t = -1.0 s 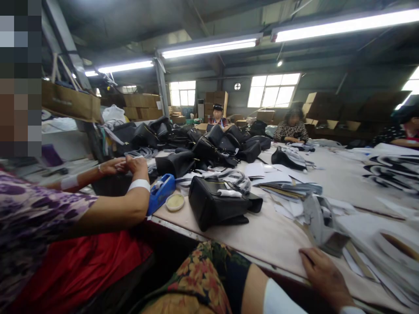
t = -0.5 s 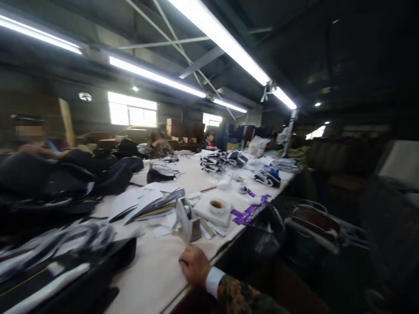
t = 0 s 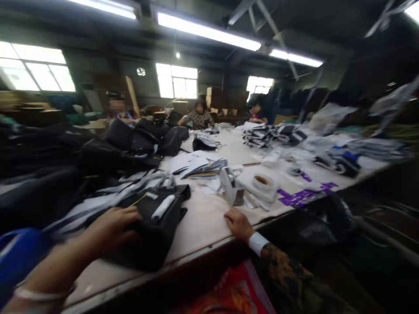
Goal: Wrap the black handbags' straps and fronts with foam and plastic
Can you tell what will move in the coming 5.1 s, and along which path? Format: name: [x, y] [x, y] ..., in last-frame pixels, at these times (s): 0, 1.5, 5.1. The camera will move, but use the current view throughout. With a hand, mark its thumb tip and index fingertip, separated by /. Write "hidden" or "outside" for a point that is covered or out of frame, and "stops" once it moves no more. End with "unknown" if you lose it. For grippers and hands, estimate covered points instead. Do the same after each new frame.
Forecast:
black handbag with plastic-sleeved strap: hidden [172, 197] [220, 272]
right hand: [227, 219]/[223, 221] [203, 201]/[197, 187] [269, 182]/[268, 184]

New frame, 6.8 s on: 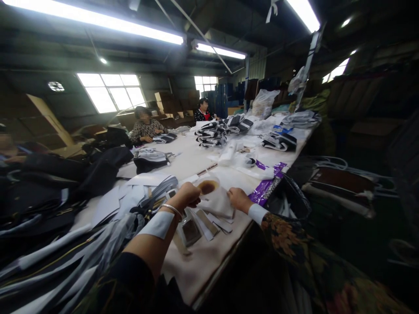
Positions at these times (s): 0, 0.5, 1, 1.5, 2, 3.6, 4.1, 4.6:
black handbag with plastic-sleeved strap: outside outside outside outside outside [173, 270] [176, 284] [172, 292]
white foam sheet: [217, 202] [213, 180] [194, 278] outside outside outside outside outside
right hand: [226, 193]/[228, 196] [230, 200]/[227, 202] [224, 238]/[227, 209] outside/[192, 303] outside/[155, 299] outside outside outside

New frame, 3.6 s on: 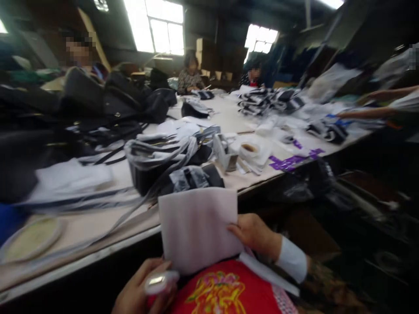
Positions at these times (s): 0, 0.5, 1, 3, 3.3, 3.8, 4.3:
black handbag with plastic-sleeved strap: [200, 188] [198, 197] [195, 199] [199, 210] [202, 221] stops
white foam sheet: [198, 227] [200, 225] [194, 223] [191, 226] [191, 226] [190, 231] [189, 228]
black handbag with foam-wrapped trim: [160, 161] [160, 161] [160, 161] [152, 155] [145, 154] [129, 150] [129, 150]
left hand: [167, 263]/[173, 261] [170, 271]/[172, 272] [171, 261]/[170, 262] [153, 150]/[154, 155] [136, 155]/[139, 153] [170, 172]/[176, 170] [166, 159]/[170, 157]
right hand: [226, 227]/[230, 230] [260, 265]/[245, 256] [236, 236]/[240, 238] [225, 230]/[227, 214] [227, 230]/[228, 215] [215, 195]/[212, 185] [193, 211]/[184, 207]

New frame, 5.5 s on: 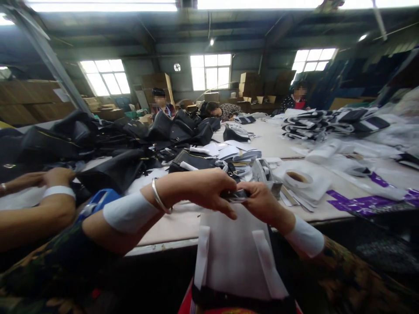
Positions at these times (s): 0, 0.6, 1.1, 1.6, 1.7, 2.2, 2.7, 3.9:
black handbag with plastic-sleeved strap: [236, 253] [235, 233] [287, 217] [265, 222] [251, 233] [247, 257] [246, 259] [248, 251]
left hand: [233, 215]/[227, 207] [199, 169]/[195, 174] unknown
right hand: [230, 198]/[231, 199] [241, 194]/[236, 176] [268, 160]/[245, 163] [279, 148]/[265, 139] [268, 162]/[254, 154] [252, 165]/[246, 170] [245, 169]/[239, 178] [244, 165]/[233, 172]

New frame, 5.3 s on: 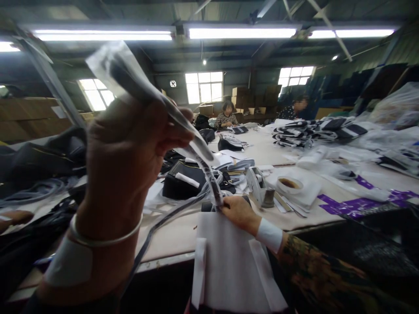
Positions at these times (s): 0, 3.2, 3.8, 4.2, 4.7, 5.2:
black handbag with plastic-sleeved strap: [234, 257] [236, 230] [230, 251] [231, 254] [231, 255] [233, 257]
right hand: [221, 206]/[220, 209] [216, 238]/[221, 240] [225, 242]/[222, 246] [223, 240]/[226, 246] [224, 238]/[226, 247] [229, 231]/[230, 240]

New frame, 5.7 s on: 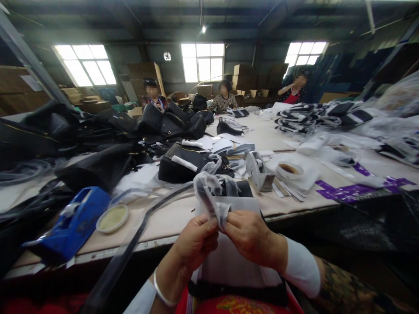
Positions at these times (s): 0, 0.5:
left hand: [218, 220]/[212, 229] [226, 235]/[226, 242]
right hand: [226, 230]/[222, 235] [221, 223]/[223, 230]

